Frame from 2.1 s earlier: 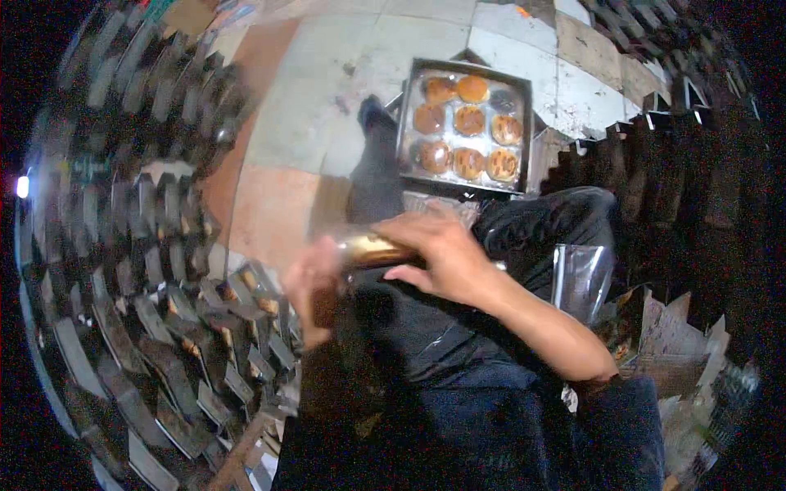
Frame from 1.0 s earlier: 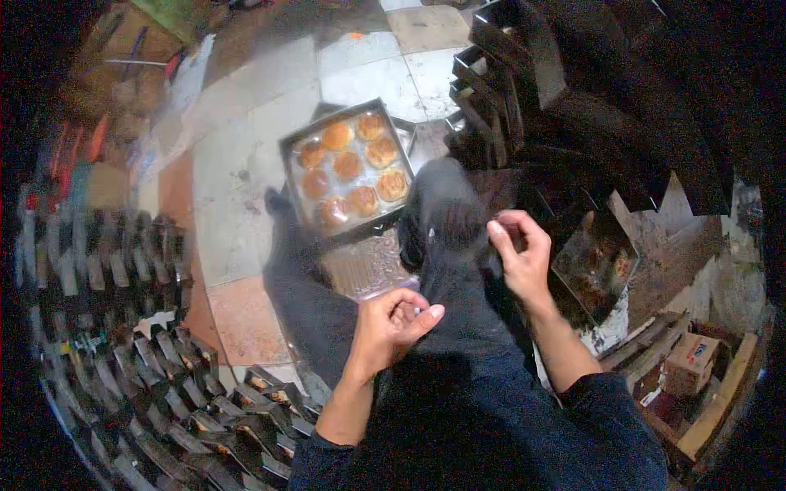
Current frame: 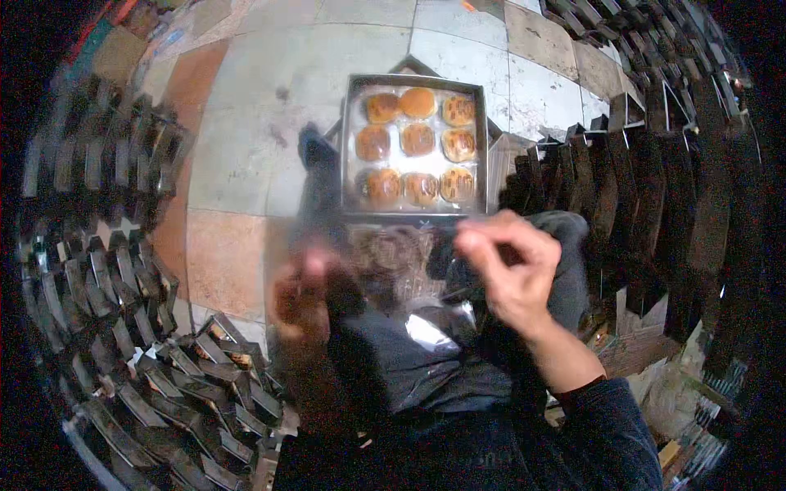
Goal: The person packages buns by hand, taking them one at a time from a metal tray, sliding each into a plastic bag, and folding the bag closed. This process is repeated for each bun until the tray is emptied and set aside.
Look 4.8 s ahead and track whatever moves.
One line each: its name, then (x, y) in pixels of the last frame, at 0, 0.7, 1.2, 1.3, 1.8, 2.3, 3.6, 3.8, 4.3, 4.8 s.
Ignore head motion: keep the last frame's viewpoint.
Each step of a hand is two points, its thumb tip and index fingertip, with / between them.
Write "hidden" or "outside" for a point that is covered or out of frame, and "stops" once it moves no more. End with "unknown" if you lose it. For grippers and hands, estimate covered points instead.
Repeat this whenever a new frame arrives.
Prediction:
round golden bun: (418, 103) (417, 108) (426, 239) (435, 273) (397, 427) (396, 297) (356, 299) (347, 268) (330, 308) (426, 106)
clear printed plastic bag: (387, 255) (324, 314) (356, 235) (356, 228) (336, 310) (366, 264) (361, 294) (350, 261) (329, 305) (426, 106)
left hand: (306, 271)/(315, 253) (259, 272)/(267, 276) (314, 232)/(315, 224) (329, 267)/(335, 235) outside/(384, 457) (367, 401)/(392, 321) (312, 334)/(310, 331) (283, 316)/(294, 315) (273, 337)/(286, 340) (311, 294)/(303, 297)
right hand: (459, 238)/(461, 233) (409, 93)/(427, 94) (446, 256)/(440, 219) (450, 323)/(456, 279) (475, 471)/outside (460, 454)/(455, 443) (358, 310)/(364, 306) (376, 256)/(386, 270) (360, 347)/(343, 314) (475, 151)/(481, 164)

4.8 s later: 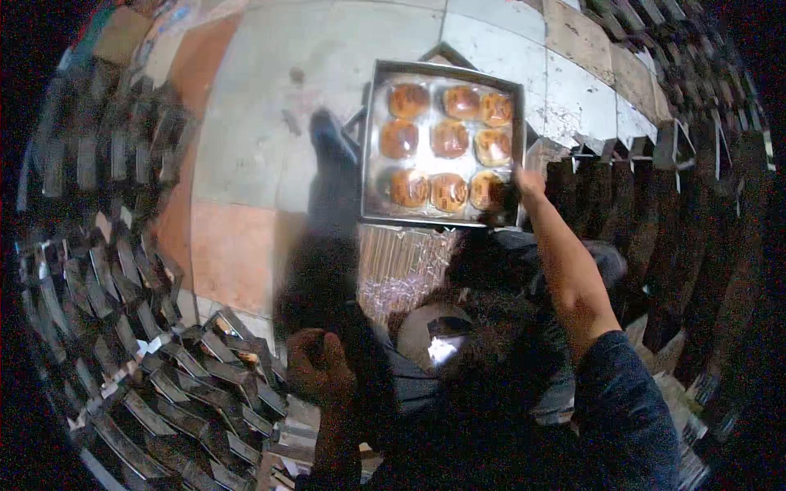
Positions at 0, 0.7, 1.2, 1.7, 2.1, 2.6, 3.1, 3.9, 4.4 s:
bun in clear wrapper: (495, 109) (558, 108) hidden hidden hidden hidden hidden hidden hidden
round golden bun: (461, 102) (501, 94) hidden hidden hidden hidden hidden hidden hidden
clear printed plastic bag: (461, 102) (501, 94) hidden hidden hidden hidden hidden hidden hidden
clear printed plastic bag: hidden hidden (475, 364) (474, 350) (484, 374) (476, 378) (495, 382) (478, 374) (355, 321)
left hand: (332, 333)/(322, 333) (335, 334)/(319, 336) (473, 369)/(488, 348) (453, 355)/(459, 338) (466, 372)/(471, 357) (482, 369)/(466, 361) (484, 371)/(481, 353) (408, 350)/(399, 322) (302, 328)/(300, 317)
right hand: (510, 158)/(514, 171) (558, 243)/(554, 252) unknown

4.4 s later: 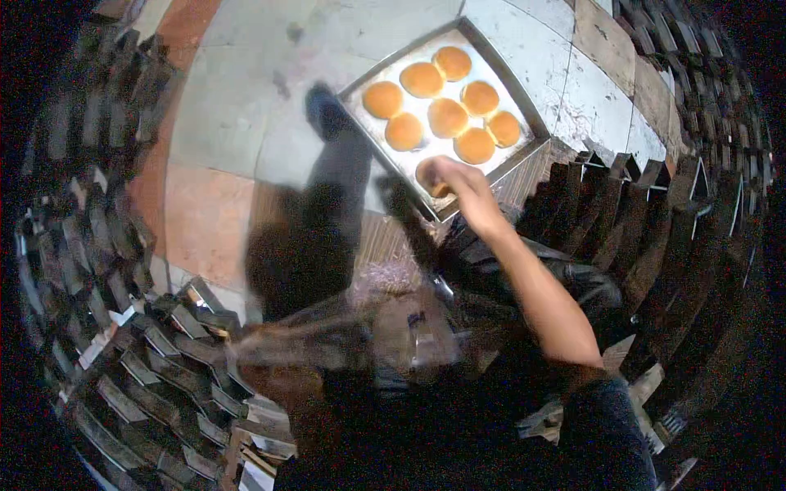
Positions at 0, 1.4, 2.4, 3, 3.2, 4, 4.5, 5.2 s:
round golden bun: (434, 176) (440, 310) (344, 319) (287, 294) (387, 331) (362, 300) (354, 336) (447, 181)
clear printed plastic bag: (332, 329) (347, 293) (350, 331) (298, 309) (383, 340) (365, 311) (357, 337) (447, 181)
left hand: (273, 335)/(271, 320) (342, 449)/(340, 445) outside/(384, 490) outside/(357, 473) outside/(413, 445) (314, 387)/(320, 390) (318, 416)/(313, 415) (447, 358)/(434, 322)
right hand: (441, 177)/(436, 186) (532, 490)/(528, 452) outside outside outside (399, 436)/(402, 439) (424, 394)/(423, 391) (473, 248)/(480, 254)

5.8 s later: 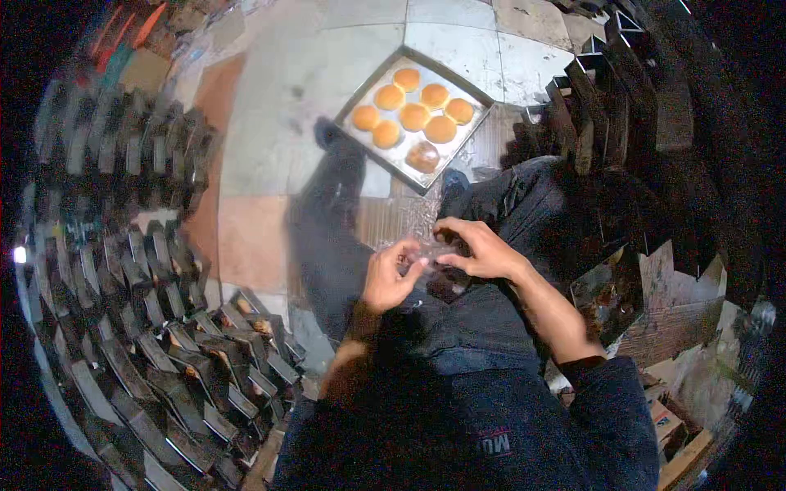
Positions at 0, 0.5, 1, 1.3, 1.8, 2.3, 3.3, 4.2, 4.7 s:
round golden bun: (386, 134) (386, 134) (386, 134) (386, 134) (386, 134) (386, 134) (384, 129) (320, 225) (278, 228)
clear printed plastic bag: (430, 258) (444, 241) (428, 258) (389, 225) (417, 259) (345, 217) (327, 234) (329, 230) (294, 245)
clear printed plastic bag: hidden hidden (517, 221) (532, 220) (539, 201) (539, 201) hidden hidden hidden
left hand: (427, 252)/(418, 250) (437, 258)/(426, 227) (420, 253)/(419, 244) (396, 241)/(394, 238) (404, 279)/(403, 264) (294, 223)/(297, 226) (288, 224)/(294, 225) (273, 238)/(309, 189) (245, 243)/(283, 201)
right hand: (445, 249)/(442, 232) (475, 220)/(471, 208) (555, 191)/(555, 186) (577, 199)/(594, 172) (473, 247)/(477, 196) (377, 204)/(371, 194) (382, 125)/(398, 119) (386, 313)/(342, 281) (434, 415)/(403, 390)

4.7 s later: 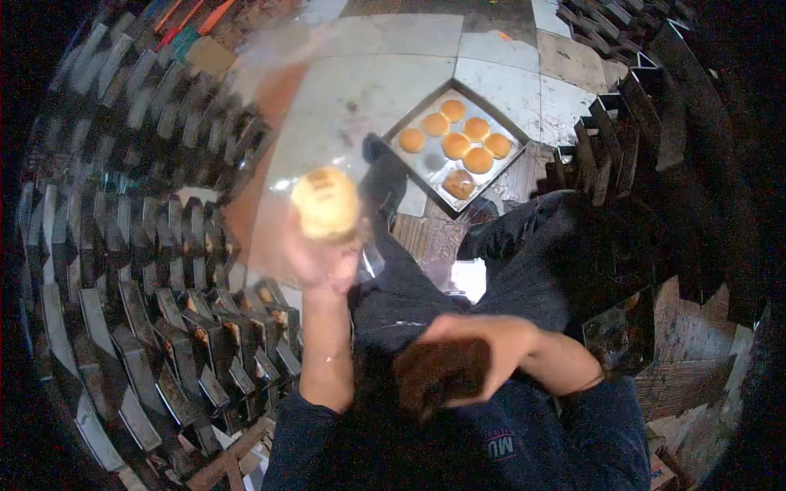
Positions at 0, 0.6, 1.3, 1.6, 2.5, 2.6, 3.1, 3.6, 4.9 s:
round golden bun: (325, 203) (395, 234) (372, 235) (379, 222) (432, 163) stops
round golden bun: (410, 140) (410, 140) (410, 140) (410, 140) (410, 140) (410, 140) (410, 140) (410, 140) (380, 191)
clear printed plastic bag: (334, 223) (396, 245) (379, 248) (382, 224) (432, 163) stops
clear printed plastic bag: hidden hidden hidden hidden hidden hidden (424, 232) (398, 201) (386, 205)
left hand: (298, 201)/(337, 178) (344, 232)/(378, 212) (333, 249)/(328, 245) (327, 226)/(332, 232) (296, 268)/(298, 269) (298, 274)/(296, 275) (364, 222)/(335, 200) (356, 192)/(357, 189) (328, 179)/(349, 162)
right hand: (430, 373)/(406, 345) (403, 252)/(404, 232) (386, 221)/(389, 212) (392, 176)/(398, 189) (447, 154)/(459, 163) (484, 178)/(495, 183) (463, 200)/(452, 197) (417, 153)/(419, 145) (403, 209)/(385, 172)

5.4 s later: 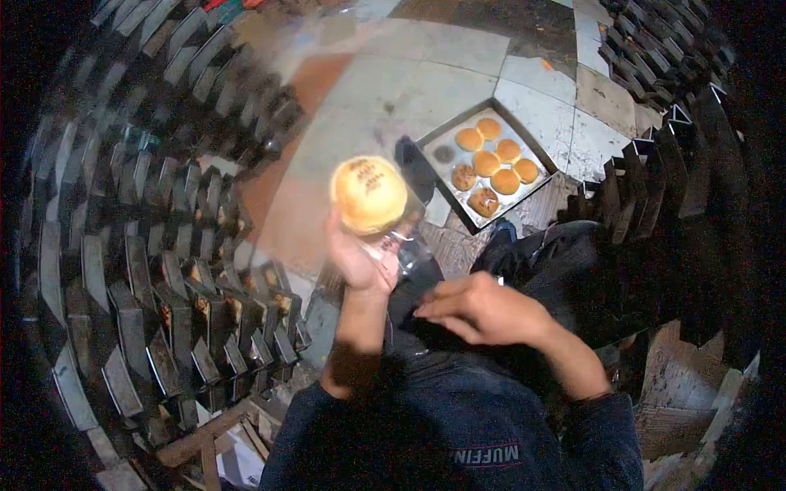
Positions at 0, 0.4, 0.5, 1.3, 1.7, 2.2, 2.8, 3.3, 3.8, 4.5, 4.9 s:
round golden bun: (367, 194) (363, 199) (377, 208) (405, 244) (413, 240) (388, 244) (447, 150) stops
clear printed plastic bag: (378, 218) (368, 220) (379, 225) (410, 264) (416, 246) (389, 248) (447, 150) stops
clear printed plastic bag: hidden hidden hidden hidden hidden hidden (477, 287) (474, 282) (484, 251) (492, 261) (471, 260)
left hand: (334, 201)/(376, 176) (329, 195)/(374, 172) (347, 205)/(388, 185) (370, 243)/(363, 238) (360, 237)/(360, 241) (343, 204)/(346, 204) (468, 271)/(466, 239) (476, 277)/(471, 268) (467, 268)/(468, 249) (472, 225)/(481, 203) (440, 214)/(463, 199)
right hand: (437, 312)/(413, 291) (461, 373)/(456, 363) (448, 282)/(449, 269) (427, 222)/(430, 212) (438, 203)/(442, 218) (396, 225)/(391, 188) (472, 275)/(469, 280) (495, 274)/(494, 266) (530, 234)/(530, 231) (523, 255)/(513, 237) (510, 251)/(504, 229)

